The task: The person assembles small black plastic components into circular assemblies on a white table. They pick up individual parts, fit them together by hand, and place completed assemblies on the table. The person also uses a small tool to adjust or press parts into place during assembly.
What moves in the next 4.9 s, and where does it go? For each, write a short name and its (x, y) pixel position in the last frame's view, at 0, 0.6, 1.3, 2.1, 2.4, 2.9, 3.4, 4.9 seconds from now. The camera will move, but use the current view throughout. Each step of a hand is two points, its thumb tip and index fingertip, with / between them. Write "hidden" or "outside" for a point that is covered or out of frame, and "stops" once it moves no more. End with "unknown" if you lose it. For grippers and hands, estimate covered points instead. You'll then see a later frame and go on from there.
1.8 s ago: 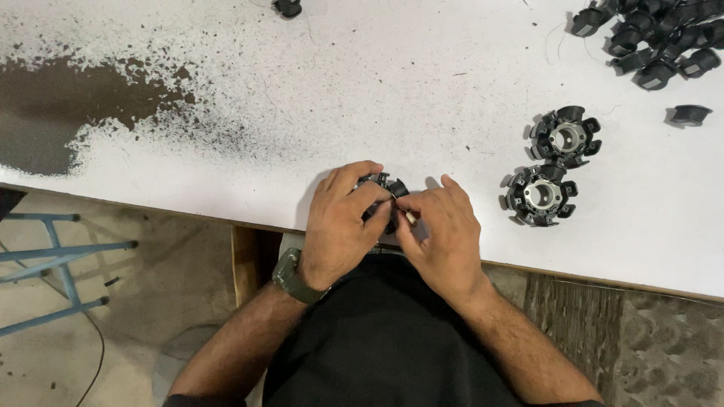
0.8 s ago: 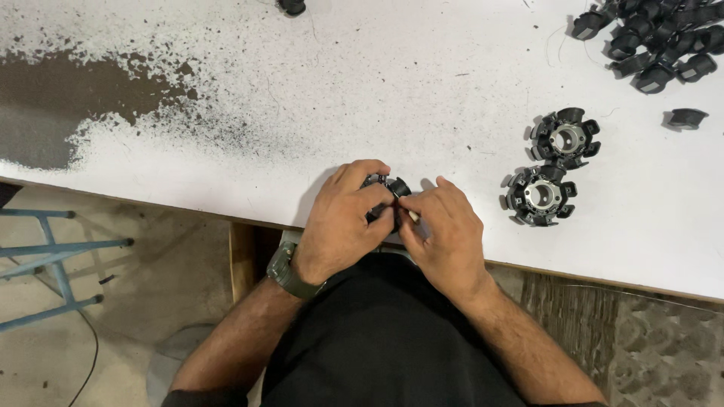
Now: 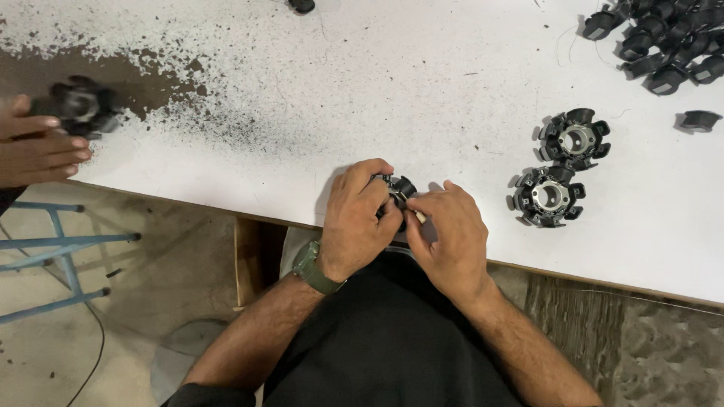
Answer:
small blade tool with cream handle: (416, 213) (430, 212) (422, 220) (412, 222) (435, 223) (673, 238) (689, 245) (450, 219)
black circular stator assembly: (388, 203) (387, 206) (396, 215) (392, 216) (408, 225) (580, 195) (672, 135) (719, 146)
black circular stator assembly: (550, 197) (550, 197) (550, 197) (550, 197) (550, 197) (599, 171) (646, 146) (684, 146)
black circular stator assembly: (83, 106) (83, 106) (83, 106) (83, 106) (83, 106) (83, 106) (83, 106) (409, 207)
left hand: (390, 202)/(384, 204) (384, 203)/(375, 186) (387, 198)/(385, 187) (378, 207)/(376, 202) (402, 227)/(390, 185) (579, 237)/(608, 167) (645, 180)/(719, 101) (411, 214)/(409, 197)
right hand: (407, 213)/(412, 202) (418, 209)/(426, 202) (412, 216)/(416, 205) (403, 220)/(406, 212) (428, 233)/(437, 221) (672, 248)/(695, 254) (687, 250)/(712, 256) (444, 226)/(457, 210)

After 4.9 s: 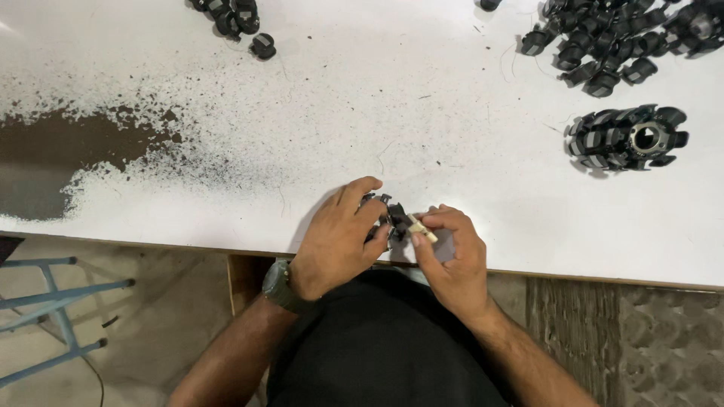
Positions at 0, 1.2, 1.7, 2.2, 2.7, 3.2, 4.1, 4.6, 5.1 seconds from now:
small blade tool with cream handle: (421, 230) (407, 233) (399, 232) (411, 229) (412, 227) (413, 223) (397, 232) (503, 207) (553, 199)
black circular stator assembly: (379, 223) (381, 227) (382, 226) (376, 226) (378, 226) (379, 227) (379, 230) (490, 210) (546, 198)
black circular stator assembly: hidden (172, 134) (172, 134) (172, 134) (172, 134) (172, 134) (172, 134) (161, 133) (356, 226)
left hand: (385, 229)/(380, 212) (384, 224)/(379, 226) (384, 226)/(379, 223) (366, 212)/(363, 203) (367, 214)/(367, 204) (374, 230)/(377, 214) (365, 226)/(365, 219) (212, 107)/(118, 85) (380, 239)/(373, 158)
right hand: (416, 237)/(426, 220) (401, 234)/(405, 223) (396, 234)/(397, 225) (403, 227)/(408, 218) (403, 223)/(408, 216) (402, 221)/(405, 212) (387, 231)/(390, 223) (494, 211)/(503, 208) (552, 202)/(563, 203)

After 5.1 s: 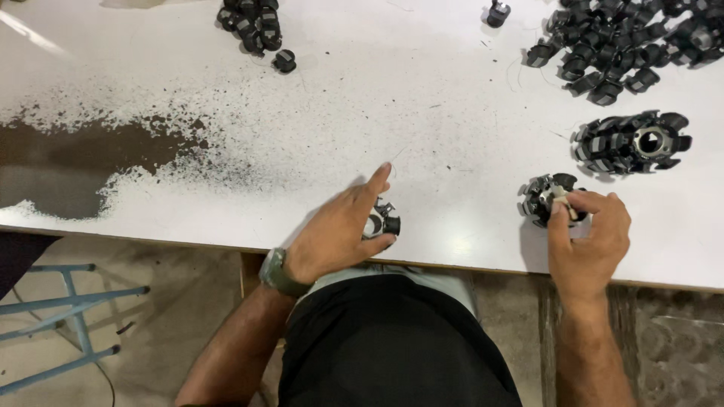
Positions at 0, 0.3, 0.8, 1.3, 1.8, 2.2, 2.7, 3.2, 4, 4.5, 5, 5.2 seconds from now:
small blade tool with cream handle: (561, 201) (517, 222) (426, 230) (418, 236) (415, 233) (412, 232) (421, 232) (418, 229) (412, 234) (405, 232) (499, 237) (590, 249)
black circular stator assembly: (371, 223) (389, 211) (389, 219) (389, 224) (389, 223) (387, 224) (386, 226) (385, 226) (386, 229) (386, 230) (405, 236) (508, 217)
left hand: (393, 238)/(386, 161) (386, 237)/(410, 190) (392, 229)/(390, 207) (390, 227)/(387, 217) (393, 224)/(389, 221) (390, 226)/(386, 223) (385, 221)/(381, 199) (380, 225)/(384, 208) (380, 220)/(381, 212) (374, 228)/(371, 221) (436, 263)/(412, 197) (530, 254)/(527, 182)
right hand: (560, 204)/(571, 204) (511, 227)/(525, 221) (418, 231)/(423, 219) (409, 235)/(413, 223) (406, 233)/(410, 223) (405, 233)/(408, 223) (410, 231)/(414, 220) (409, 228)/(413, 219) (405, 234)/(405, 222) (400, 232)/(402, 222) (499, 244)/(511, 237) (592, 255)/(619, 257)

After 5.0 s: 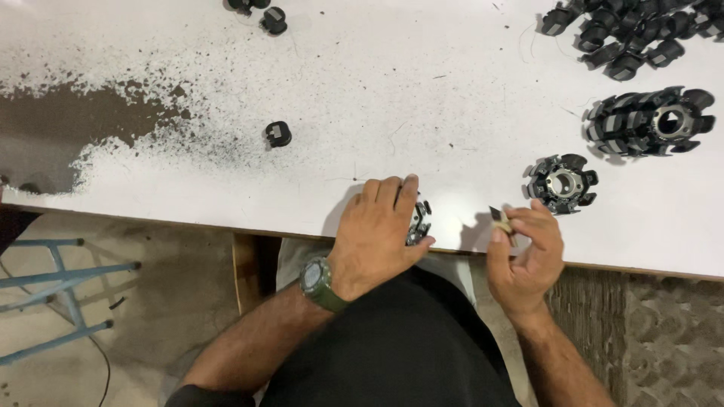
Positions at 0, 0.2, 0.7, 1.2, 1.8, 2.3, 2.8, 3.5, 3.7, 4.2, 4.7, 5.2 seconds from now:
small blade tool with cream handle: (501, 222) (596, 236) (655, 242) (457, 204) (396, 185) (414, 193) (424, 206) (405, 227) (405, 229) (405, 228) (403, 237) (421, 188)
black circular stator assembly: (403, 219) (513, 201) (631, 184) stops
small black plastic coil bobbin: (277, 135) (277, 135) (277, 135) (280, 134) (384, 205) (398, 211) (395, 208) (392, 204) stops
left hand: (434, 247)/(411, 177) (534, 240)/(535, 163) (503, 221)/(504, 154) (294, 131)/(272, 119) (374, 223)/(383, 193) (383, 228)/(389, 213) (389, 233)/(386, 210) (378, 220)/(378, 212) (376, 221)/(376, 216) (377, 218)/(377, 211) (376, 220)/(378, 213) (374, 219)/(365, 185)
right hand: (501, 228)/(514, 222) (597, 242)/(625, 244) (647, 249)/(668, 253) (457, 212)/(468, 197) (382, 224)/(391, 193) (398, 228)/(408, 203) (420, 225)/(419, 216) (400, 230)/(402, 218) (398, 230)/(400, 219) (400, 231)/(400, 223) (396, 231)/(393, 226) (404, 226)/(412, 200)

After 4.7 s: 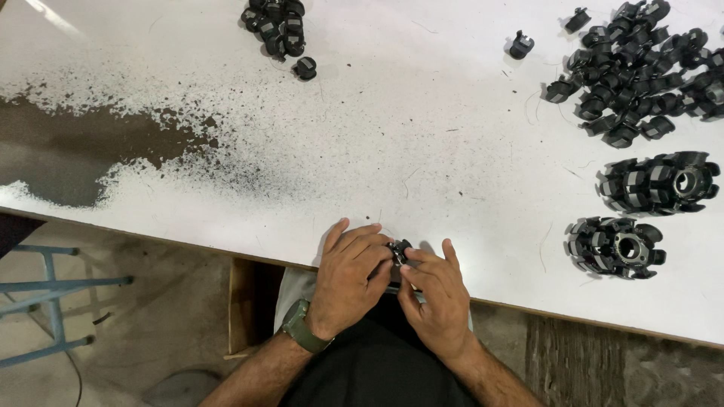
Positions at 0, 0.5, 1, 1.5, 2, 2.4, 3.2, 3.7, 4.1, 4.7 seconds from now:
small blade tool with cream handle: (412, 283) (433, 237) (420, 242) (419, 241) (414, 286) (412, 289) (476, 227) (409, 280) (424, 260) (437, 254)
small black plastic coil bobbin: (399, 251) (401, 250) (400, 256) (400, 258) (405, 262) (408, 264) (546, 90) stops
small black plastic coil bobbin: (304, 68) (304, 68) (304, 68) (304, 68) (304, 68) (304, 68) (304, 68) (304, 68) (319, 74) (343, 152)
left hand: (387, 263)/(389, 257) (385, 262)/(380, 230) (384, 267)/(385, 260) (381, 262)/(381, 260) (390, 270)/(384, 271) (393, 274)/(388, 273) (403, 204)/(401, 206) (330, 190)/(326, 176) (338, 64)/(296, 23) (400, 233)/(396, 194)
right hand: (404, 275)/(404, 271) (413, 271)/(423, 247) (398, 273)/(412, 253) (401, 276)/(411, 251) (405, 286)/(410, 277) (404, 290)/(406, 280) (472, 241)/(478, 237) (413, 284)/(414, 282) (426, 263)/(424, 258) (437, 260)/(437, 255)

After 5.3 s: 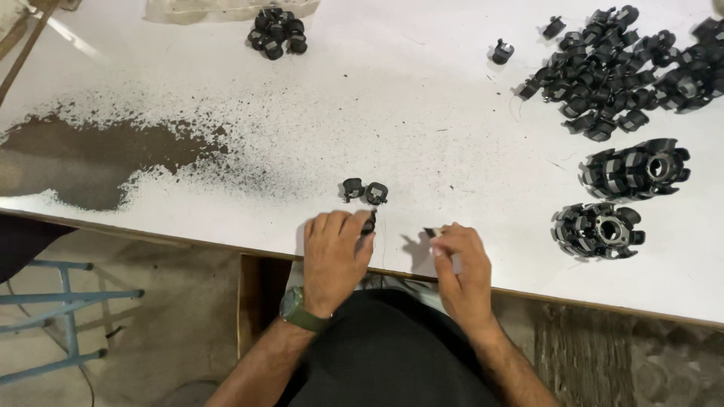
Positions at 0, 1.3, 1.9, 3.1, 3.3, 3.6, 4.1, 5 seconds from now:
small blade tool with cream handle: (434, 237) (411, 223) (408, 272) (402, 273) (401, 266) (418, 232) (403, 241) (404, 280)
small black plastic coil bobbin: (368, 224) (395, 250) (394, 248) (392, 250) (390, 251) (391, 249) (393, 257) (396, 259)
left hand: (374, 238)/(366, 214) (382, 271)/(380, 251) (383, 264)/(382, 255) (381, 261)/(383, 257) (379, 263)/(380, 258) (380, 262)/(371, 230) (378, 261)/(379, 252) (379, 267)/(375, 267)
right hand: (431, 248)/(430, 240) (416, 253)/(410, 233) (403, 274)/(406, 264) (399, 270)/(396, 268) (398, 270)/(393, 265) (404, 266)/(407, 243) (391, 272)/(396, 250) (398, 281)/(400, 272)

